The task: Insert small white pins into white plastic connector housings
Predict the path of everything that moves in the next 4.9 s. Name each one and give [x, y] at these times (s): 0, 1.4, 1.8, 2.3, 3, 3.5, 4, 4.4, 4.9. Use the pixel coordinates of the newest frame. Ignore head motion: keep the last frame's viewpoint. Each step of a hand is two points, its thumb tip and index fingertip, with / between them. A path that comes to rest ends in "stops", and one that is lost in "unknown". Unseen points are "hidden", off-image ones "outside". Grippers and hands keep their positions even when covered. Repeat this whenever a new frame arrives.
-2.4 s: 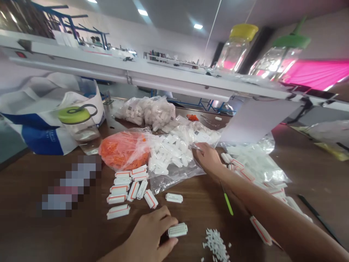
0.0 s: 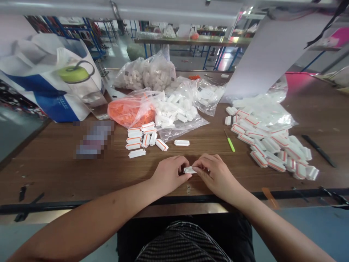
left hand: [188, 174]/[187, 169] [186, 174]/[189, 156] [186, 175]/[189, 157] [186, 174]/[187, 156] [188, 174]/[190, 170] stops
right hand: [194, 166]/[194, 172] [190, 174]/[190, 176] [209, 123]/[204, 122] [199, 106]/[200, 103] [220, 127]/[214, 125] [185, 115]/[185, 114] unknown

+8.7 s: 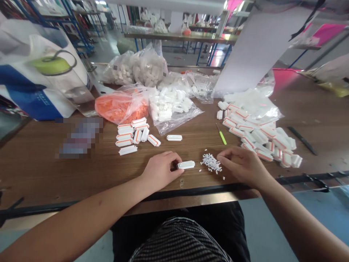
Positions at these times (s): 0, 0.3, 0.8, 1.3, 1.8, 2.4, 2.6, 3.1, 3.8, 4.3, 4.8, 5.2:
right hand: [216, 158]/[217, 162] [184, 162]/[184, 168] [184, 163]/[184, 168] [185, 167]/[184, 170] [211, 149]/[211, 153] [208, 148]/[207, 153] [206, 149]/[206, 153] [183, 164]/[186, 169] [184, 166]/[189, 174] [212, 151]/[210, 154] [213, 147]/[215, 153] [214, 150]/[212, 153]

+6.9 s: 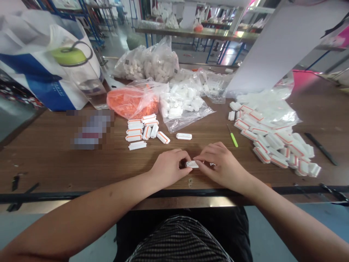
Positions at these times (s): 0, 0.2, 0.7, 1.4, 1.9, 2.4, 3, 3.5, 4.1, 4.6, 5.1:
right hand: [196, 161]/[194, 165] [196, 164]/[195, 169] [221, 154]/[219, 158] [223, 153]/[222, 157] [224, 151]/[221, 153] [225, 151]/[222, 152] [216, 152]/[216, 157] [192, 161]/[194, 166] [196, 162]/[192, 166] [197, 166]/[194, 169] [222, 147]/[216, 148]

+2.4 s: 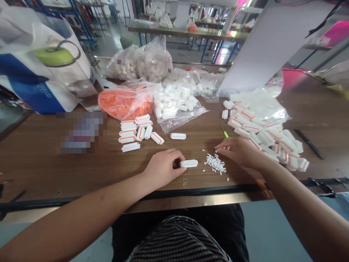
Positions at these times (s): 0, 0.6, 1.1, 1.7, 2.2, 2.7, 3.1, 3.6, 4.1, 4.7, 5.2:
right hand: [219, 150]/[216, 151] [210, 152]/[210, 156] [186, 161]/[188, 166] [190, 163]/[186, 167] [191, 166]/[188, 169] [215, 146]/[210, 147] [219, 155]/[217, 159] [222, 152]/[219, 156] [223, 152]/[222, 156] [223, 151]/[222, 155] [194, 158]/[194, 164]

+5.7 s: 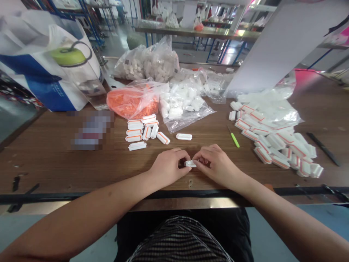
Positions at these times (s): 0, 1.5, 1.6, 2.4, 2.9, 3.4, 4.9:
right hand: [194, 160]/[195, 164] [213, 148]/[214, 153] [213, 148]/[213, 152] [198, 158]/[198, 163] [198, 160]/[196, 164] [202, 160]/[202, 165] [225, 154]/[224, 158]

